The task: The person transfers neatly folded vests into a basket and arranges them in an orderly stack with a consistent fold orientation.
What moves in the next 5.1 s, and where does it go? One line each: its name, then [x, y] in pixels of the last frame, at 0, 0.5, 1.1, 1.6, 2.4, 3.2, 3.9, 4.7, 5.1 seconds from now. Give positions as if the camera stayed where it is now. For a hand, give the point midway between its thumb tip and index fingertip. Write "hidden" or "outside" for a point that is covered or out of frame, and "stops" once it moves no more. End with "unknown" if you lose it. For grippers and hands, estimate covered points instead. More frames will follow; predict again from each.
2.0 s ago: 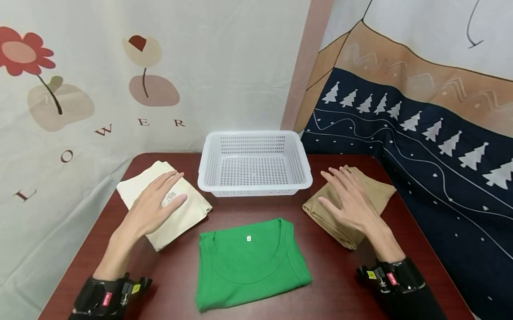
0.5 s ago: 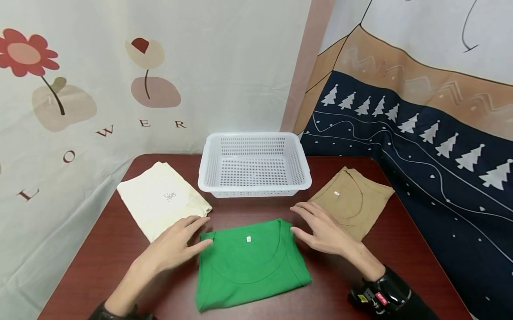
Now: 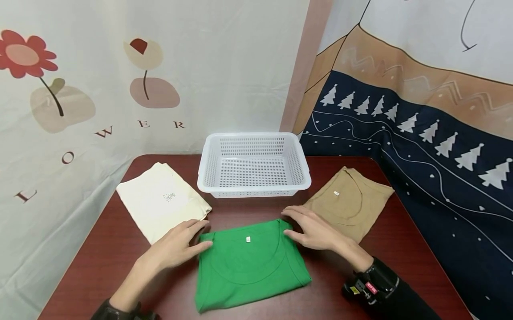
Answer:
folded green vest: [251, 266] [251, 266] [251, 266] [251, 266] [251, 267] [249, 264] [249, 261] [251, 249] [252, 239]
left hand: [210, 233] [214, 239] [214, 247] [214, 250] [211, 253] [215, 241] [214, 239] [214, 230] [213, 221]
right hand: [285, 224] [280, 225] [277, 227] [279, 224] [284, 238] [281, 246] [284, 247] [286, 237] [290, 229]

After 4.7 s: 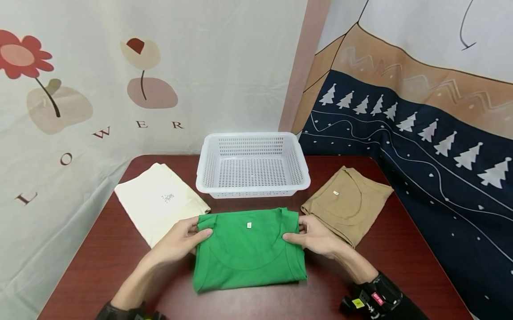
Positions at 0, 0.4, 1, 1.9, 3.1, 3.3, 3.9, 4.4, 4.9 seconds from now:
folded green vest: [250, 250] [251, 240] [253, 225] [254, 202] [260, 177] [260, 173] [259, 162] [257, 157] [255, 156]
left hand: [213, 231] [212, 222] [213, 205] [214, 180] [220, 162] [221, 156] [223, 143] [221, 138] [221, 139]
right hand: [285, 238] [290, 230] [292, 215] [292, 190] [296, 163] [295, 159] [292, 148] [288, 142] [286, 144]

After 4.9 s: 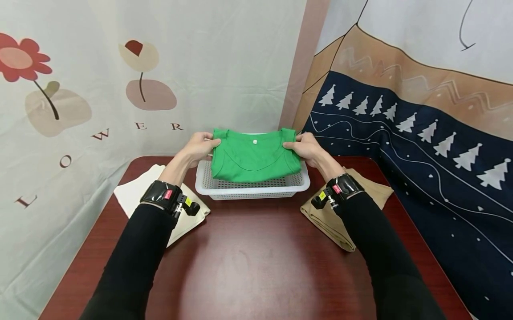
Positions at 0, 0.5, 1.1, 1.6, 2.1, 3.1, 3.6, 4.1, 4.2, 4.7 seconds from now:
folded green vest: [255, 157] [251, 161] [251, 165] [250, 167] [250, 170] stops
left hand: [221, 140] [220, 144] [223, 147] [223, 152] [219, 157] [226, 158] [228, 157] [236, 149] [236, 148] [236, 144]
right hand: [285, 145] [280, 150] [278, 154] [278, 155] [281, 156] [277, 156] [275, 157] [272, 158] [272, 158] [272, 148]

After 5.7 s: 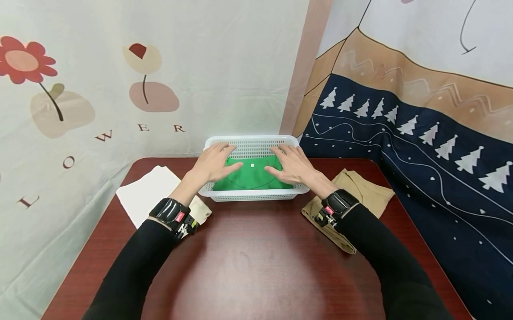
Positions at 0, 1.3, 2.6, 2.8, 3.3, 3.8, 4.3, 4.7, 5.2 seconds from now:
left hand: [239, 155] [251, 171] [278, 187] [284, 188] [297, 193] [311, 199] [327, 206] [339, 212] [340, 220]
right hand: [269, 158] [282, 174] [310, 181] [315, 181] [327, 181] [338, 181] [351, 178] [359, 181] [364, 181]

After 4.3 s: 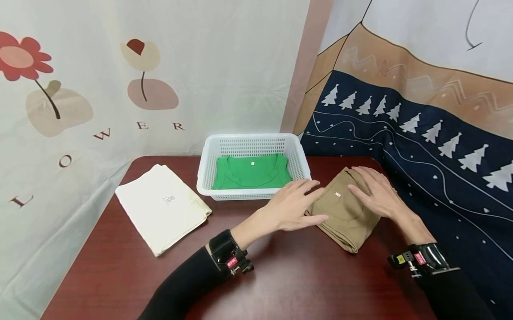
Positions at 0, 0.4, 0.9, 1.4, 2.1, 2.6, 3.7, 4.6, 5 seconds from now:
folded tan vest: [350, 207] [350, 207] [350, 207] [350, 207] [351, 208] [350, 211] [351, 213] [353, 219] [353, 220]
left hand: [329, 205] [341, 211] [342, 219] [333, 220] [326, 218] [318, 214] [319, 214] [330, 221] [332, 224]
right hand: [353, 177] [361, 180] [366, 180] [366, 180] [371, 181] [374, 187] [376, 198] [376, 207] [374, 207]

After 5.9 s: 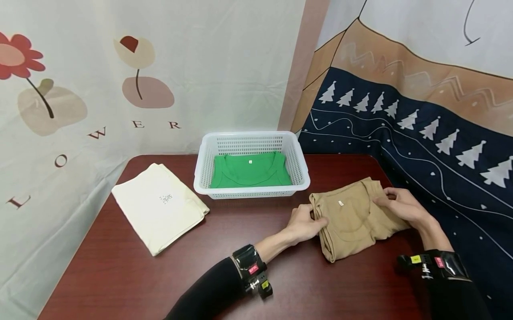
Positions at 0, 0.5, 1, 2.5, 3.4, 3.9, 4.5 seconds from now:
folded tan vest: [355, 218] [359, 217] [359, 212] [302, 182] [260, 159] [257, 154] [253, 162]
left hand: [327, 222] [326, 222] [325, 215] [261, 171] [220, 147] [223, 140] [217, 150]
right hand: [379, 200] [383, 192] [385, 186] [338, 167] [294, 149] [287, 147] [289, 153]

